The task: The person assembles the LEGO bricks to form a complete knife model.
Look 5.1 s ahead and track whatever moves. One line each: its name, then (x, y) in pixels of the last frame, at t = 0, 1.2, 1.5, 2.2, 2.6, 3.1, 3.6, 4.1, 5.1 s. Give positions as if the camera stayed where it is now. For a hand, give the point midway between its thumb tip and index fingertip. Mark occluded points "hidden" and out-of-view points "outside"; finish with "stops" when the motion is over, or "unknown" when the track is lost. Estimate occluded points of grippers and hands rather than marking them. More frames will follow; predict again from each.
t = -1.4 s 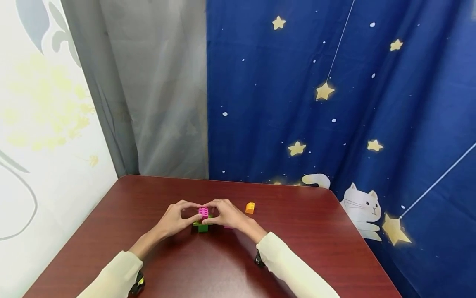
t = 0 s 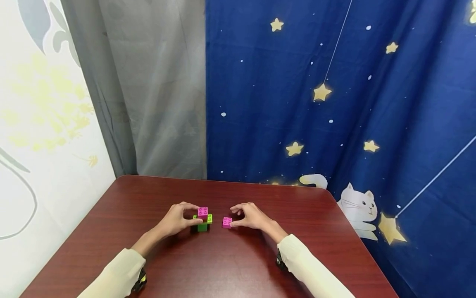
pink square LEGO brick: (227, 223) (226, 221) (226, 220) (224, 205) (221, 201) (212, 203) (203, 208) stops
right hand: (226, 218) (222, 224) (221, 222) (218, 208) (216, 204) (207, 205) (198, 210) stops

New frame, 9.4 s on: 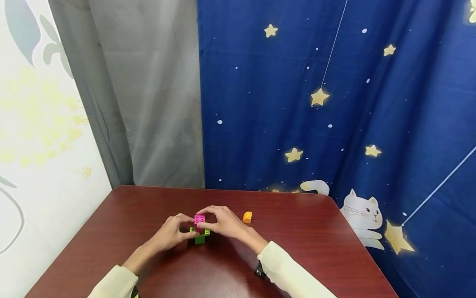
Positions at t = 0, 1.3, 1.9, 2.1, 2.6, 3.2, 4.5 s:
right hand: (192, 221) (194, 224) (204, 220) (209, 219) (225, 216) (239, 209) (242, 220)

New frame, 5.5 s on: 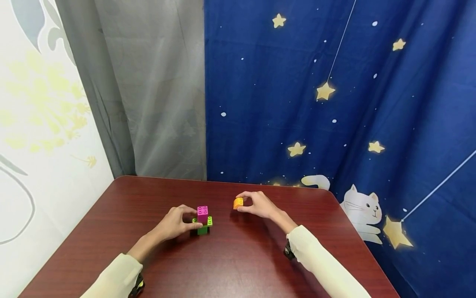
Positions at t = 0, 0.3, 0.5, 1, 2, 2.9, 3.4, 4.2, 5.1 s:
orange curved LEGO brick: (238, 203) (234, 201) (232, 200) (222, 199) (202, 206) stops
right hand: (233, 205) (228, 203) (225, 201) (217, 201) (196, 210) stops

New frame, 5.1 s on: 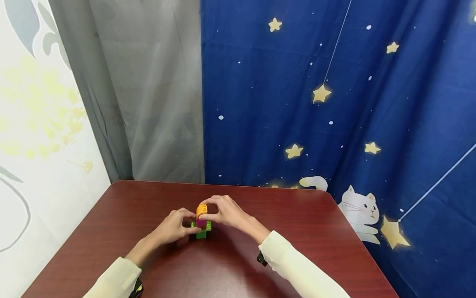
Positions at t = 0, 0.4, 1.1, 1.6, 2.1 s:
green and pink LEGO stack: (202, 229) (201, 229) (204, 230) (212, 236) (216, 237)
pink square LEGO brick: (201, 220) (201, 220) (203, 220) (213, 220) (216, 220)
orange curved LEGO brick: (202, 210) (202, 210) (204, 210) (215, 210) (217, 212)
left hand: (195, 226) (196, 226) (198, 226) (206, 222) (210, 224)
right hand: (195, 213) (195, 212) (199, 212) (209, 211) (215, 216)

